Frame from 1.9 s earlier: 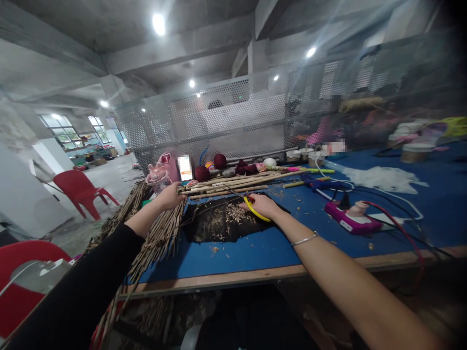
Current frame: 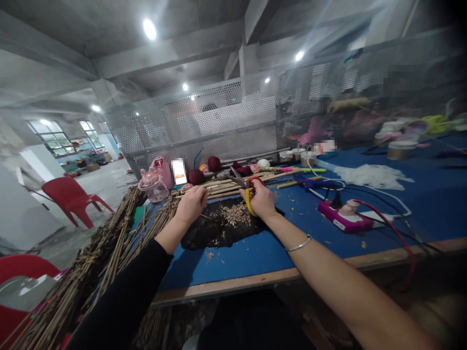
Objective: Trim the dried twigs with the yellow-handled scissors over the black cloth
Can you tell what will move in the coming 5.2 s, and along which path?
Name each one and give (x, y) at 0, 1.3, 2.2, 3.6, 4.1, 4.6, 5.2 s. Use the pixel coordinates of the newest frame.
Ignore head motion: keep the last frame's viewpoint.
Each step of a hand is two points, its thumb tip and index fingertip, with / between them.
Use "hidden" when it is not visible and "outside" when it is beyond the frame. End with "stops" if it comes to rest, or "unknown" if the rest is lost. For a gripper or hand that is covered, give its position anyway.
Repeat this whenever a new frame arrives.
yellow-handled scissors: (247, 189) (256, 186) (249, 193) (239, 199) (238, 201) (238, 199) (240, 197)
thin dried twig: (223, 190) (227, 173) (225, 201) (226, 205) (223, 203) (227, 206) (228, 206)
left hand: (206, 194)/(207, 196) (207, 174)/(209, 176) (234, 221)/(238, 218) (226, 205)/(225, 207) (212, 198)/(209, 193) (222, 201)/(224, 205) (225, 206)/(228, 209)
right hand: (244, 190)/(248, 186) (251, 185)/(256, 184) (238, 196)/(244, 198) (232, 213)/(236, 209) (235, 217)/(237, 213) (234, 214)/(237, 211) (232, 210)/(237, 206)

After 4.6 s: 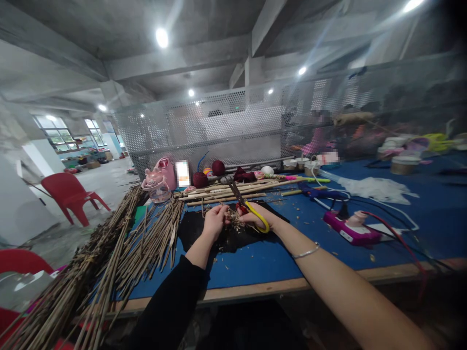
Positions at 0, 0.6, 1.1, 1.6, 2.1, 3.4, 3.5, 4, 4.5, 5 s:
yellow-handled scissors: (244, 204) (246, 202) (246, 200) (247, 199) (256, 195) (250, 201) (250, 201) (255, 199) stops
left hand: (228, 205)/(229, 209) (231, 210)/(232, 214) (240, 215)/(239, 220) (238, 213)/(238, 219) (226, 206)/(226, 206) (218, 206)/(210, 195) (214, 204)/(212, 196) (214, 206)/(217, 201) (215, 200)/(217, 202) (227, 207)/(226, 207)
right hand: (240, 219)/(242, 216) (238, 215)/(242, 211) (236, 208)/(241, 206) (236, 208)/(241, 206) (247, 208)/(249, 205) (248, 218)/(249, 213) (250, 220)/(251, 215) (254, 215)/(253, 209) (251, 218)/(250, 212) (245, 213)/(249, 209)

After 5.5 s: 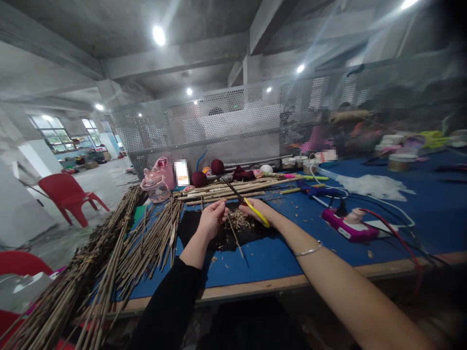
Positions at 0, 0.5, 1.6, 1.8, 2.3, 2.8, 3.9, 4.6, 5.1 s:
yellow-handled scissors: (246, 201) (241, 204) (240, 205) stops
left hand: (227, 203)/(227, 201) (233, 208)/(235, 205) (232, 207)/(234, 206) (230, 205)/(232, 205) (230, 205)/(231, 205) (230, 205)/(233, 207) (234, 210)/(237, 214) (234, 209)/(237, 210) (232, 208)/(235, 209)
right hand: (236, 211)/(245, 213) (236, 212)/(236, 214) stops

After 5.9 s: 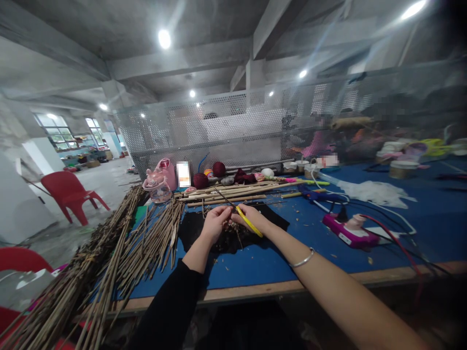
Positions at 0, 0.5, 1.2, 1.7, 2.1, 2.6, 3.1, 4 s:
thin dried twig: (236, 230) (236, 226) (236, 227) (235, 224) (233, 222) stops
left hand: (231, 209)/(234, 210) (237, 214)/(239, 219) (238, 215)/(240, 219) (235, 212)/(237, 213) (236, 212)/(238, 214) (234, 211)/(237, 212) (234, 211)/(237, 213) (233, 209)/(235, 209)

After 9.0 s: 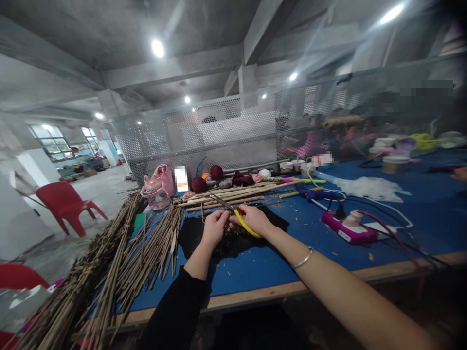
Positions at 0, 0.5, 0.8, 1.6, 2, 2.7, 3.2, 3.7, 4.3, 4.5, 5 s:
yellow-handled scissors: (236, 212) (236, 212) (236, 213) (236, 213) (237, 212) (236, 214) (238, 210) (240, 220) (242, 222) (241, 222) (243, 213)
thin dried twig: (229, 220) (229, 220) (229, 219) (228, 219) (230, 219) (231, 220) (233, 215) (236, 223) (237, 225) (236, 223) (237, 214)
left hand: (230, 212)/(232, 215) (230, 212)/(232, 212) (230, 212)/(232, 211) (229, 211)/(231, 211) (232, 214)/(234, 220) (232, 213)/(234, 214) (233, 210)/(238, 220) (235, 217)/(239, 227) (235, 218)/(238, 228) (235, 219)/(238, 226) (236, 210)/(238, 212)
right hand: (232, 219)/(239, 218) (231, 221)/(236, 214) (232, 219)/(239, 217) (231, 220)/(237, 216) (231, 219)/(238, 216) (231, 222)/(236, 216) (234, 220)/(239, 210) (236, 229)/(243, 222) (240, 230)/(247, 224) (240, 234)/(243, 222) (238, 221)/(242, 216)

